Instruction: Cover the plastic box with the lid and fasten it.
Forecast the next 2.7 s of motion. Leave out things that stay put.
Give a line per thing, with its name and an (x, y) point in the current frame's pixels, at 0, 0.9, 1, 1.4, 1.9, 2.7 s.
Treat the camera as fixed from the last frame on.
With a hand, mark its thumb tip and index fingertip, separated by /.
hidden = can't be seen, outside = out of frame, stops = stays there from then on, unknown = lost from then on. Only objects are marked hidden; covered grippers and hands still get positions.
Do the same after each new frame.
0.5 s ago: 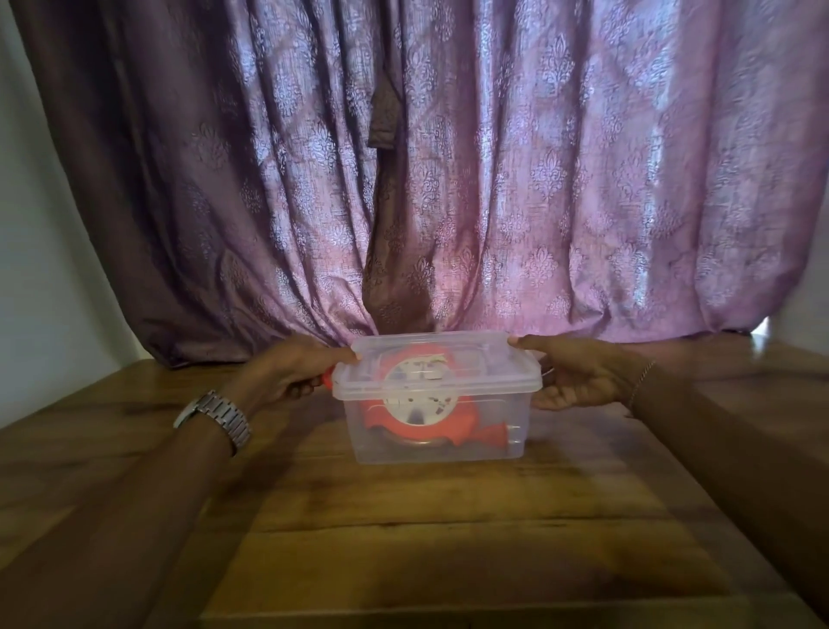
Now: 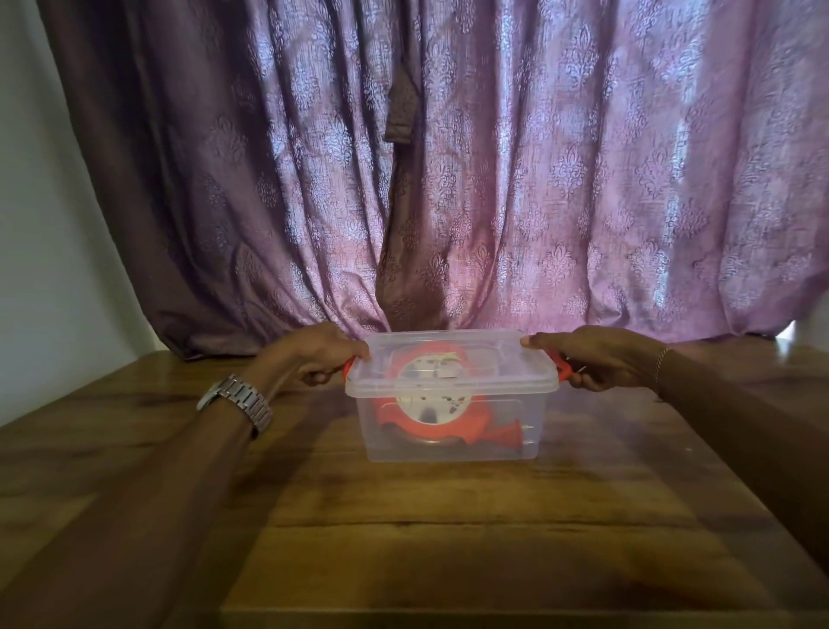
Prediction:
clear plastic box with lid and red latches: (451, 396) (451, 396) (443, 395) (302, 403) (46, 442) outside
left hand: (367, 352)/(341, 366) (368, 349)/(346, 376) (359, 349)/(342, 382) (199, 368)/(183, 406) outside outside
right hand: (521, 339)/(556, 367) (512, 346)/(541, 356) (510, 342)/(531, 354) (358, 339)/(370, 346) (128, 356)/(129, 359) (21, 337)/(40, 358)

